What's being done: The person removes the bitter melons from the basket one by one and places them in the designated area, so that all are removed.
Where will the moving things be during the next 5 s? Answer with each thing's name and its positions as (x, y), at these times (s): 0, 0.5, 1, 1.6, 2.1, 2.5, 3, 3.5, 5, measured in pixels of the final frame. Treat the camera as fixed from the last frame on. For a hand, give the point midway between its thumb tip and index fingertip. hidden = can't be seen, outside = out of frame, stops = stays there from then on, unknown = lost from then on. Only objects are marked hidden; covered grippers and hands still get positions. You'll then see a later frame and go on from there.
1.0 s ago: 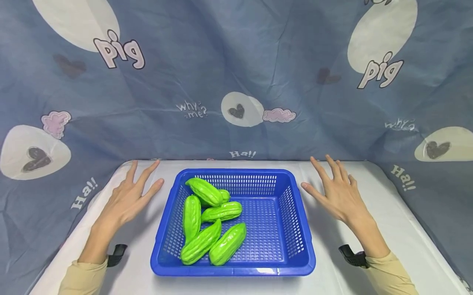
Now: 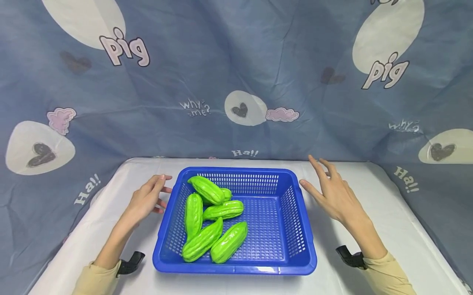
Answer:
left hand: (164, 176) (165, 184) (166, 187) (172, 183) (175, 183) stops

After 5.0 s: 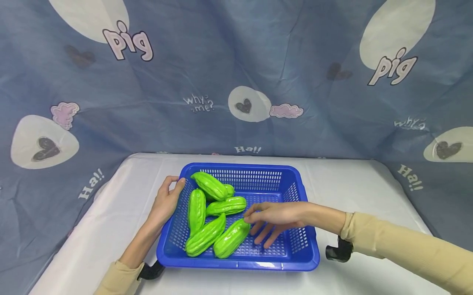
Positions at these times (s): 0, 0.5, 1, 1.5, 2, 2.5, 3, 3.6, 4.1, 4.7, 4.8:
green bitter melon: (232, 238) (231, 235) (231, 234) (231, 234) (237, 231) (244, 226) (249, 214) (261, 200) (280, 180) (305, 162) (307, 161)
right hand: (240, 220) (235, 217) (235, 225) (235, 223) (236, 215) (237, 211) (245, 197) (257, 181) (278, 166) (303, 151) (305, 151)

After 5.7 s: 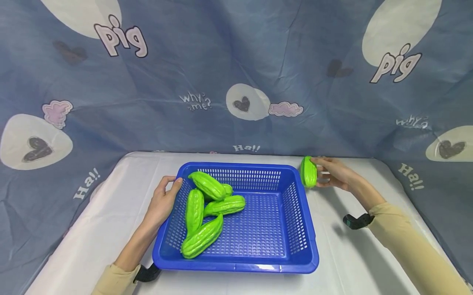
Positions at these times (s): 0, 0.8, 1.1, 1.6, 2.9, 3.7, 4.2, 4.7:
right hand: (305, 161) (303, 166) (304, 164) (307, 163) (291, 150) (267, 162) (256, 168) (244, 175)

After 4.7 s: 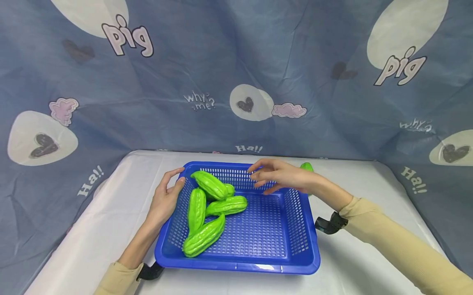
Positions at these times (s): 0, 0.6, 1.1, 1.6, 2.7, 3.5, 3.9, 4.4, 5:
green bitter melon: (228, 206) (228, 206) (228, 206) (228, 211) (226, 217) (228, 219) (229, 219) (233, 215) (247, 201)
right hand: (247, 175) (230, 187) (225, 196) (225, 204) (218, 212) (221, 216) (221, 216) (224, 212) (237, 197)

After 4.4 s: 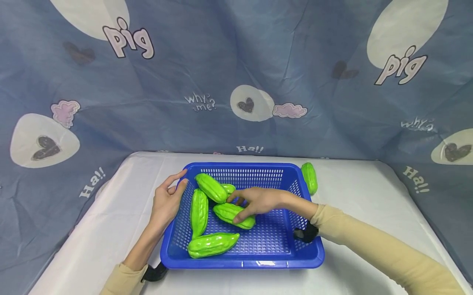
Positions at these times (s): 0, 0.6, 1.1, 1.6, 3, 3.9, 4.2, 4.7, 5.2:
green bitter melon: (234, 216) (248, 201) (262, 190) (275, 183) (314, 165) (326, 172) (329, 173) (327, 178) (325, 179)
right hand: (225, 212) (238, 197) (254, 186) (269, 177) (313, 163) (326, 169) (326, 170) (326, 174) (324, 175)

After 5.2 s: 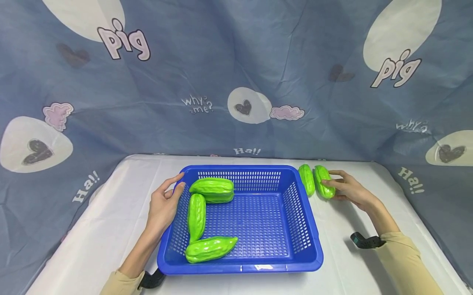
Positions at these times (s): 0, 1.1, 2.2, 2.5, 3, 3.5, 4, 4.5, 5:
right hand: (321, 176) (322, 171) (301, 152) (285, 155) (267, 162) (246, 163) (229, 172) (221, 175) (216, 181)

